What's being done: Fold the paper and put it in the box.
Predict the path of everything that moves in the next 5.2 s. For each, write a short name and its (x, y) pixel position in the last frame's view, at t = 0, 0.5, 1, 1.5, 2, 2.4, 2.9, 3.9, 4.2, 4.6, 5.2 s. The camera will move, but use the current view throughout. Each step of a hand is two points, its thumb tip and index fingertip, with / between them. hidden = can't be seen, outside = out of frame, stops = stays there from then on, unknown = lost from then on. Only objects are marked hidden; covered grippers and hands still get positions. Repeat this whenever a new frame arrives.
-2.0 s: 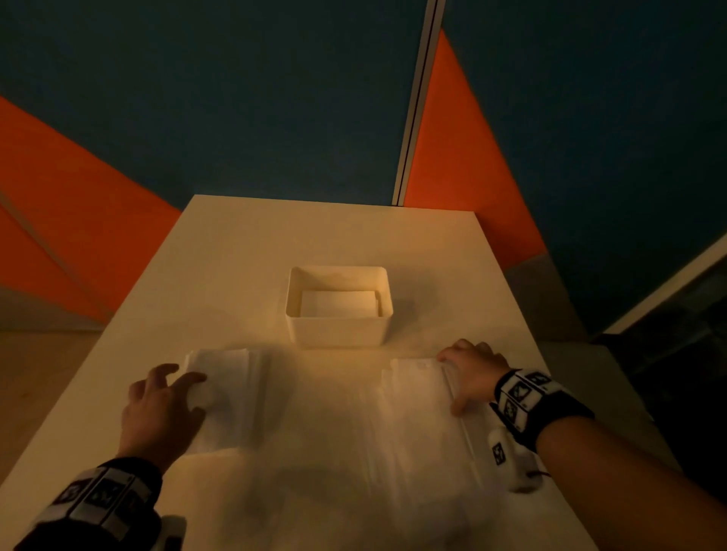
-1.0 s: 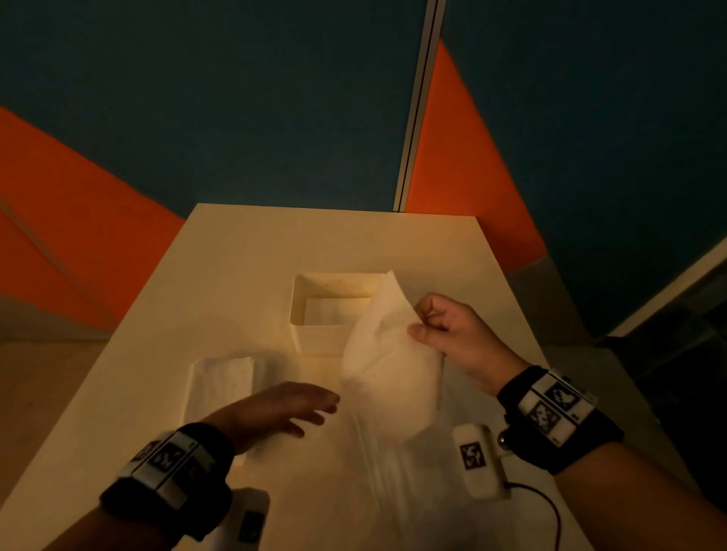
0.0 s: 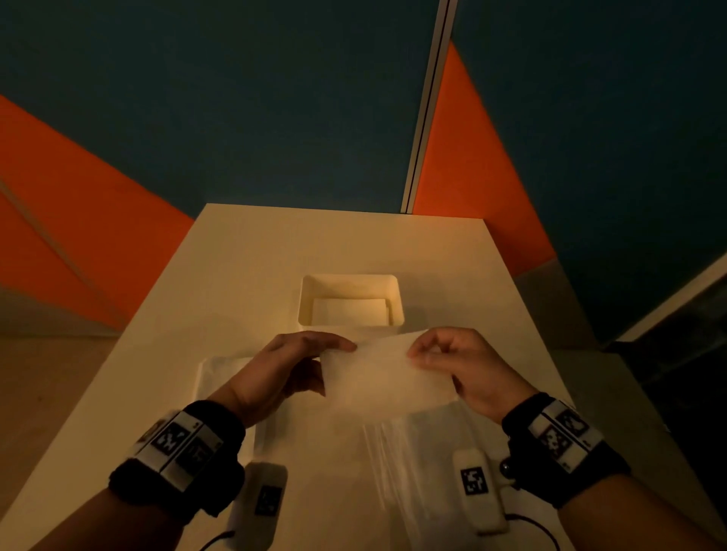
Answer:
white paper sheet: (386, 375) (265, 390) (227, 410) (234, 407) (227, 403) (227, 403) (227, 403) (227, 403) (227, 403) hidden hidden
white paper sheet: hidden hidden (444, 438) (444, 438) (442, 438) (437, 426) (387, 361) (383, 409) (335, 399) (231, 412) (237, 415)
left hand: (325, 339)/(354, 351) (265, 384)/(271, 359) (211, 417)/(217, 394) (221, 418)/(219, 395) (223, 415)/(222, 390) (292, 395)/(290, 372) (357, 359)/(359, 343) (360, 375)/(373, 370) (317, 386)/(333, 363) (214, 405)/(221, 378) (216, 419)/(216, 395)
right hand: (410, 355)/(413, 357) (416, 369)/(415, 369) (465, 377)/(463, 369) (453, 418)/(437, 379) (456, 423)/(460, 402) (429, 392)/(426, 387) (414, 335)/(408, 319) (397, 379)/(396, 366) (395, 370)/(390, 362) (451, 384)/(447, 380) (449, 414)/(435, 370)

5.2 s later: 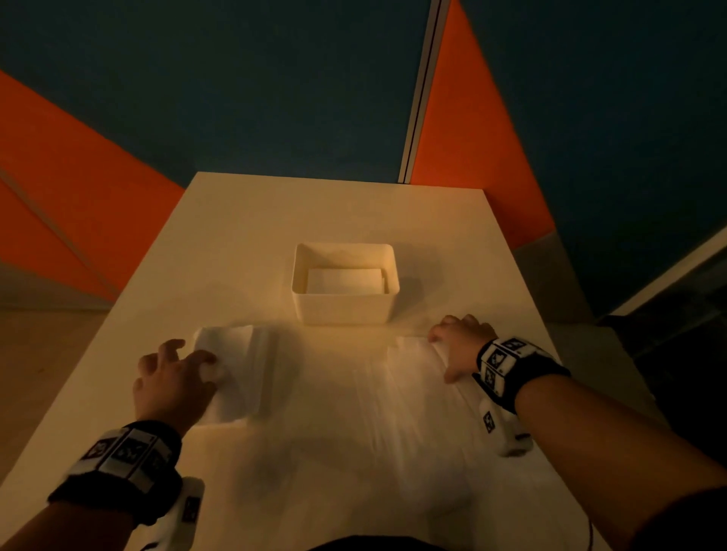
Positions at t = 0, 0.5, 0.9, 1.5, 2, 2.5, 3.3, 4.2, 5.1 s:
white paper sheet: (436, 403) (432, 401) (443, 404) (387, 319) (369, 356) (338, 431) (223, 374) (218, 358) (218, 358)
white paper sheet: hidden hidden hidden hidden hidden hidden (442, 407) (466, 398) (363, 325)
left hand: (212, 385)/(211, 362) (217, 382)/(215, 359) (221, 380)/(215, 354) (359, 330)/(363, 330) (333, 329)/(352, 320) (322, 409)/(349, 390) (202, 385)/(207, 361) (226, 357)/(206, 337) (341, 312)/(342, 303)
right hand: (442, 380)/(430, 339) (444, 386)/(436, 346) (446, 354)/(452, 350) (410, 299)/(415, 278) (428, 309)/(402, 316) (372, 386)/(369, 370) (464, 387)/(460, 346) (464, 343)/(469, 339) (403, 324)/(396, 300)

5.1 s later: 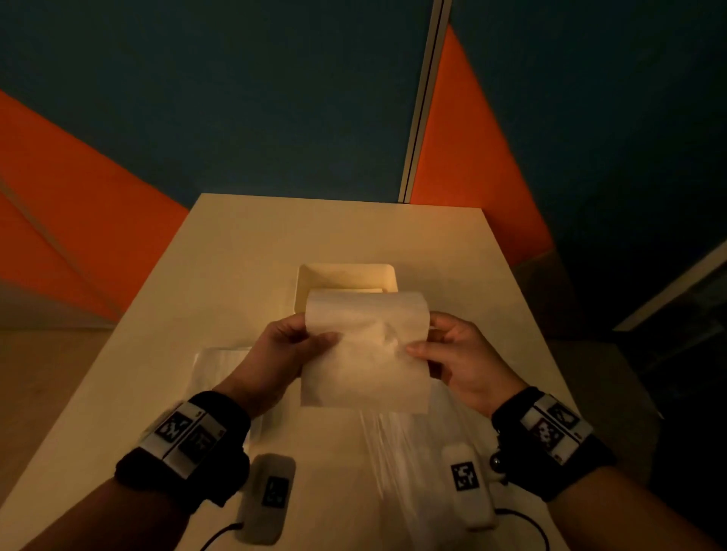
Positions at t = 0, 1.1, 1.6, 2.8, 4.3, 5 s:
white paper sheet: (366, 349) (220, 385) (222, 396) (220, 381) (220, 381) hidden
white paper sheet: hidden (443, 428) (443, 428) (419, 355) (355, 421) (223, 394)
left hand: (344, 336)/(345, 326) (198, 390)/(203, 359) (211, 413)/(209, 387) (321, 374)/(305, 356) (337, 407)/(361, 382) (206, 398)/(204, 373)
right hand: (405, 346)/(398, 323) (447, 350)/(446, 345) (459, 406)/(449, 368) (426, 322)/(424, 319) (372, 387)/(363, 360) (425, 359)/(422, 353)

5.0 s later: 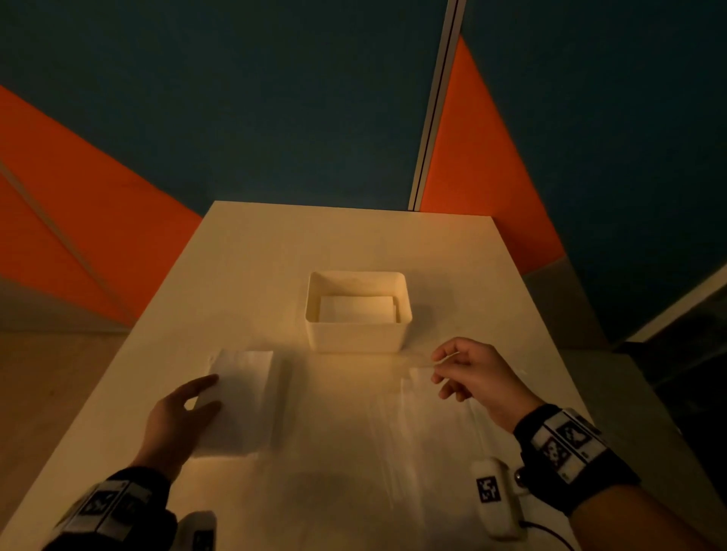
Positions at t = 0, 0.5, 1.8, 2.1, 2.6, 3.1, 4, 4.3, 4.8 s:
white paper sheet: (236, 401) (236, 406) (248, 390) (248, 390) (248, 390) (248, 390) (248, 390) hidden hidden
white paper sheet: (452, 437) (452, 437) (466, 433) (438, 370) (402, 357) (397, 396) (281, 379) (242, 396) (243, 410)
left hand: (218, 404)/(216, 379) (217, 406)/(210, 395) (255, 373)/(237, 349) (344, 379)/(347, 383) (363, 358)/(365, 337) (340, 353)/(358, 348) (264, 377)/(270, 347) (227, 397)/(227, 365) (229, 427)/(227, 402)
right hand: (437, 368)/(434, 363) (475, 373)/(470, 369) (456, 387)/(456, 380) (424, 337)/(425, 333) (427, 338)/(424, 328) (435, 359)/(427, 359) (431, 374)/(430, 367) (454, 383)/(452, 380) (477, 420)/(467, 386)

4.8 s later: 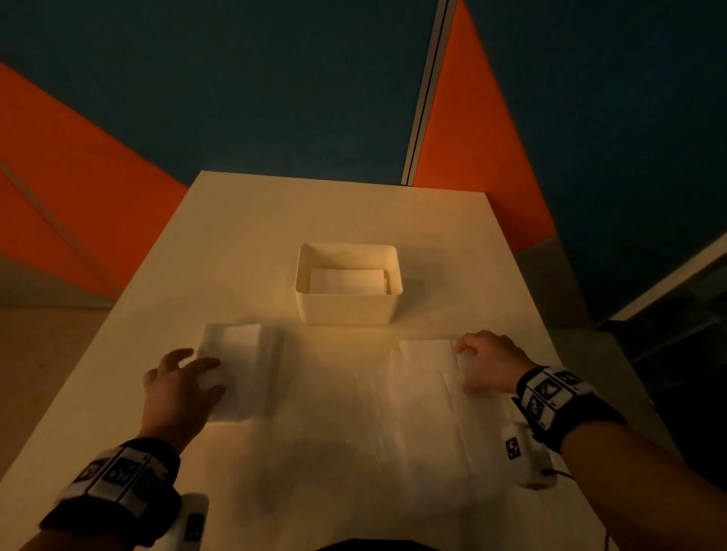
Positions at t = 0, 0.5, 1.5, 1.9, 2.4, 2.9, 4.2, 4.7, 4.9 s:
white paper sheet: (231, 373) (235, 356) (235, 356) (235, 356) (235, 356) hidden hidden hidden hidden
white paper sheet: (449, 409) (442, 417) (381, 316) (382, 331) (359, 393) (227, 358) (232, 363) stops
left hand: (219, 395)/(216, 371) (257, 374)/(250, 340) (340, 314)/(348, 298) (322, 302)/(341, 303) (338, 380)/(364, 353) (210, 361)/(212, 331) (206, 385)/(214, 362) (214, 383)/(216, 351) (251, 365)/(246, 329)
right hand: (463, 389)/(454, 357) (445, 405)/(443, 372) (415, 302)/(408, 290) (442, 290)/(416, 308) (378, 353)/(372, 340) (435, 342)/(433, 338) (453, 392)/(450, 342) (451, 380)/(449, 340) (448, 352)/(455, 346)

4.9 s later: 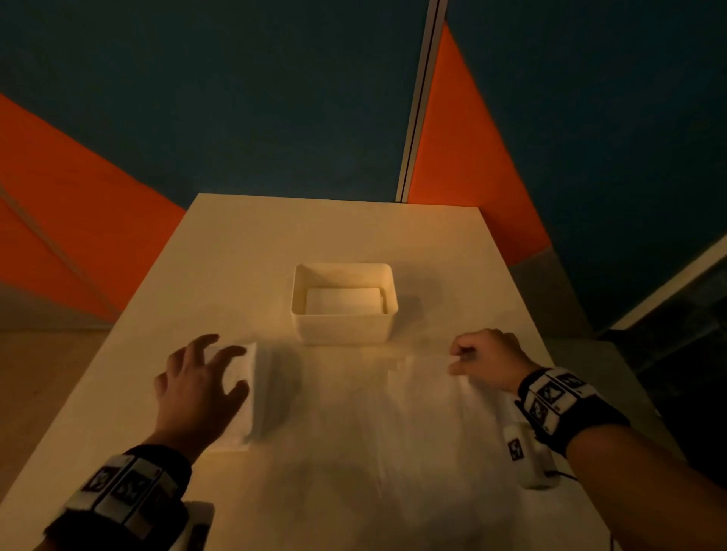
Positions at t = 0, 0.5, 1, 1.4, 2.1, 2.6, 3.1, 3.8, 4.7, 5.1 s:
white paper sheet: (443, 426) (392, 338) (376, 344) (359, 416) (221, 392) stops
white paper sheet: hidden hidden hidden hidden (443, 428) (443, 428) (458, 422) (444, 423) (434, 431) (437, 404)
left hand: (248, 389)/(242, 353) (357, 340)/(371, 344) (324, 337)/(344, 329) (345, 404)/(366, 385) (204, 405)/(208, 378) (219, 417)/(217, 391) (246, 394)/(236, 362) (335, 414)/(340, 392) (336, 413)/(340, 393) (346, 418)/(350, 398)
right hand: (445, 370)/(452, 364) (407, 313)/(400, 306) (430, 322)/(409, 320) (374, 381)/(373, 371) (456, 370)/(454, 365) (457, 401)/(453, 358) (462, 376)/(467, 369) (457, 378)/(449, 367) (450, 394)/(449, 384) (450, 365)/(448, 357)

